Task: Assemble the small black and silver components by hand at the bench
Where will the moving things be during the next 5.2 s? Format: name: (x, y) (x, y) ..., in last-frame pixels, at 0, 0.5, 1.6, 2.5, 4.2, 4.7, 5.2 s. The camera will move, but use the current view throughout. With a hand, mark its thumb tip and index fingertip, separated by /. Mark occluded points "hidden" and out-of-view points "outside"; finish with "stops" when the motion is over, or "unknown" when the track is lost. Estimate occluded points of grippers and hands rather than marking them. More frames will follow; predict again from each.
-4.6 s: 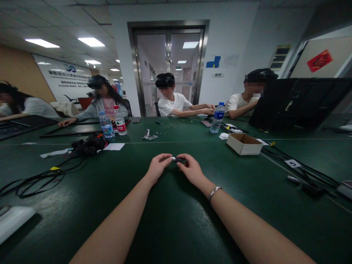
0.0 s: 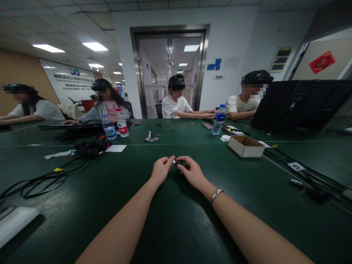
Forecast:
left hand: (174, 157)/(171, 166) (176, 161)/(176, 159) stops

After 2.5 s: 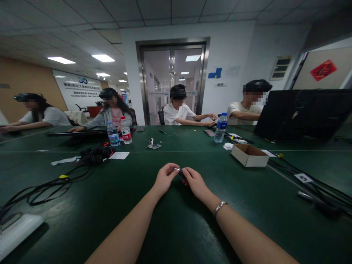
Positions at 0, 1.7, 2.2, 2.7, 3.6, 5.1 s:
right hand: (182, 169)/(179, 174) (180, 171)/(179, 174) (180, 171)/(179, 174) (181, 172)/(179, 172) (183, 171)/(182, 168) (184, 173)/(184, 168)

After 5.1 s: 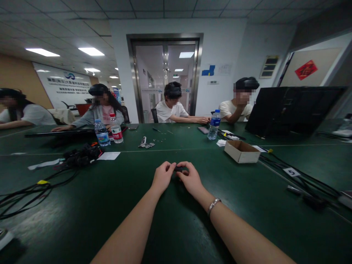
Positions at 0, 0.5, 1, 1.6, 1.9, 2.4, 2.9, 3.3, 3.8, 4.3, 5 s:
left hand: (175, 164)/(173, 171) (173, 162)/(172, 171) (174, 165)/(174, 164) (176, 166)/(175, 164) (176, 165)/(175, 163) (175, 165)/(173, 162) (176, 166)/(174, 163) (174, 164)/(174, 165) (171, 161)/(168, 173) (172, 162)/(171, 169) (174, 163)/(173, 158)
right hand: (178, 173)/(177, 168) (178, 173)/(178, 168) (177, 171)/(178, 166) (180, 163)/(178, 170) (180, 162)/(178, 166) (176, 170)/(177, 167) (178, 164)/(178, 171) (177, 166)/(177, 169) (176, 172)/(176, 166) (177, 171)/(178, 165) (180, 163)/(178, 169)

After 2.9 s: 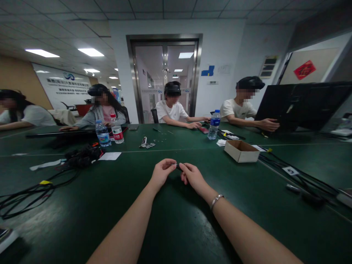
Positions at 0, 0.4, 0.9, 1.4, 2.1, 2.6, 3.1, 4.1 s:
left hand: (177, 166)/(175, 162) (175, 164)/(174, 165) (172, 161)/(169, 172) (173, 162)/(172, 169) (175, 163)/(173, 158) (175, 163)/(174, 161) stops
right hand: (178, 164)/(179, 170) (178, 165)/(178, 169) (177, 172)/(177, 166) (177, 171)/(178, 165) (181, 162)/(179, 169) stops

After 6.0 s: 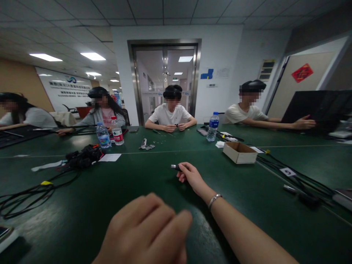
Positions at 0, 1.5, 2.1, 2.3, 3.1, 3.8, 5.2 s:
left hand: (166, 223)/(169, 207) (175, 166)/(174, 170) (176, 167)/(174, 166) (177, 169)/(175, 168) (176, 168)/(176, 167) (174, 165)/(174, 173) (173, 164)/(173, 173)
right hand: (178, 164)/(178, 167) (179, 171)/(179, 167) (178, 170)/(179, 167) (178, 170)/(179, 167) (179, 168)/(179, 165) (176, 173)/(174, 169) (175, 173)/(174, 169)

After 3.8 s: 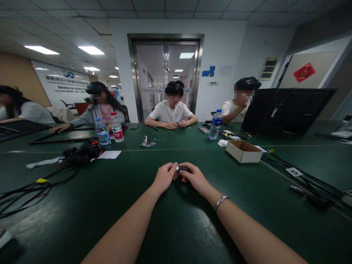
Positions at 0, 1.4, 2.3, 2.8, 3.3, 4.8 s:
left hand: (177, 163)/(177, 172) (176, 162)/(176, 172) (175, 162)/(175, 174) (176, 163)/(175, 174) (178, 166)/(178, 169) (178, 165)/(177, 161)

